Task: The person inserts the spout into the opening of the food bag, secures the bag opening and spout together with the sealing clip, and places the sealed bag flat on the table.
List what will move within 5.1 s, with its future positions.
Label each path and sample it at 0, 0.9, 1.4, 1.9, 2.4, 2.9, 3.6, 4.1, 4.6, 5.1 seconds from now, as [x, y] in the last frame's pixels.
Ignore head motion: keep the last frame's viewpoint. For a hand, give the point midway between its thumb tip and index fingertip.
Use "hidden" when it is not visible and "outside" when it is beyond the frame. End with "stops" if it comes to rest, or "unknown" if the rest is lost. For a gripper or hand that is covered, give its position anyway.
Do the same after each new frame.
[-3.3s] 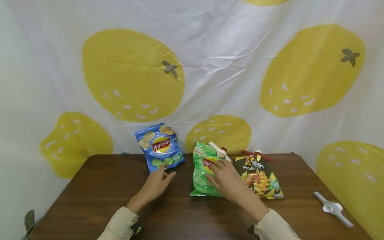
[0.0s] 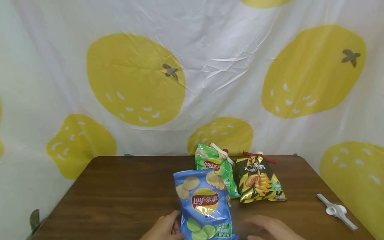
gray sealing clip: [337, 211] [332, 208] [328, 208] [299, 200] [242, 225] [208, 237] outside outside outside outside
white capped spout: [337, 210] [334, 210] [331, 211] [302, 202] [245, 221] [216, 237] outside hidden hidden hidden
left hand: [187, 219] [188, 224] [188, 225] [185, 220] [200, 218] [202, 230] [200, 239] [197, 239] [199, 238] outside
right hand: [246, 219] [322, 201] [318, 203] [292, 198] [238, 219] [210, 231] outside outside stops

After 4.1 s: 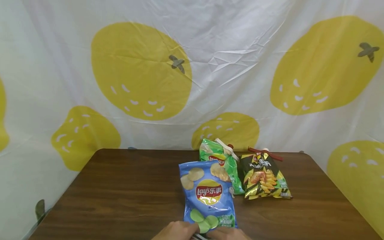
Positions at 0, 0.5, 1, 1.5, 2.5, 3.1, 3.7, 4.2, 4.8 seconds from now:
blue Lay's chip bag: [208, 197] [208, 197] [208, 197] [208, 197] [209, 197] [207, 186] [204, 181] [206, 184] [199, 193]
gray sealing clip: [201, 237] [202, 236] [211, 236] [220, 237] stops
white capped spout: hidden hidden hidden [230, 203] [231, 164] [230, 161] [230, 160] [224, 163] [219, 171]
left hand: [201, 234] [202, 233] outside [202, 209] [208, 161] [202, 157] [198, 153] [201, 157] [210, 164]
right hand: [209, 236] [210, 236] [208, 238] [227, 198] [236, 160] [233, 155] [230, 156] [225, 159] [218, 165]

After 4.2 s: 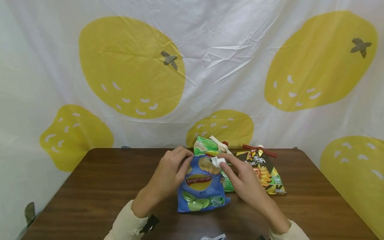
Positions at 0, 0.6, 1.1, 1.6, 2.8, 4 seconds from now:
blue Lay's chip bag: [200, 183] [193, 193] [190, 192] [190, 192] [196, 194] [198, 200]
white capped spout: [218, 162] [213, 170] [211, 171] [211, 172] [214, 172] hidden
left hand: [195, 156] [205, 163] [202, 165] [201, 163] [213, 174] [212, 174]
right hand: [220, 158] [212, 165] [210, 165] [206, 169] [211, 162] [210, 163]

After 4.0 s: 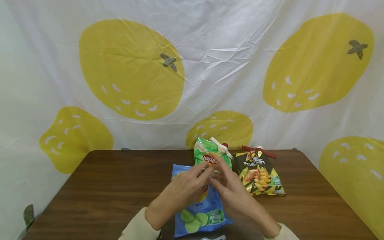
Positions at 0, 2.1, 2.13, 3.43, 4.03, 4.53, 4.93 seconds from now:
gray sealing clip: [215, 238] hidden hidden [216, 180] [215, 184] [213, 183] [212, 182]

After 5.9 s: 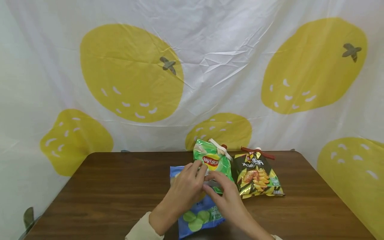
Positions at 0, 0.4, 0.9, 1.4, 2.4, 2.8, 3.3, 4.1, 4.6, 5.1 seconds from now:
blue Lay's chip bag: [197, 203] [199, 205] [198, 206] [200, 204] [203, 212] [205, 213] [201, 212] [202, 212] [199, 208] [175, 205]
gray sealing clip: [212, 183] [214, 181] [213, 181] [207, 178] [205, 188] [206, 187] [204, 187] [206, 186] [209, 187] [187, 183]
white capped spout: [208, 174] [210, 175] [211, 175] [209, 173] [211, 186] [211, 187] [210, 187] [213, 186] [215, 185] [194, 181]
left hand: [207, 173] [208, 172] [209, 174] [197, 172] [201, 186] [201, 186] [200, 185] [202, 186] [189, 184] [161, 179]
right hand: [205, 179] [208, 174] [207, 172] [209, 172] [204, 186] [203, 186] [202, 186] [204, 186] [205, 182] [198, 181]

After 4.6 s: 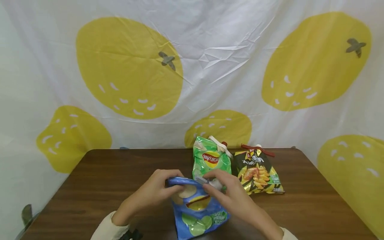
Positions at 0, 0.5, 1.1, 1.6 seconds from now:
blue Lay's chip bag: [198, 206] [174, 203] [159, 177] [163, 160]
gray sealing clip: [209, 185] [186, 181] [172, 157] [173, 141]
white capped spout: [215, 183] [194, 179] [178, 157] [179, 142]
left hand: [188, 182] [160, 177] [148, 160] [153, 146]
right hand: [204, 180] [197, 179] [182, 156] [182, 143]

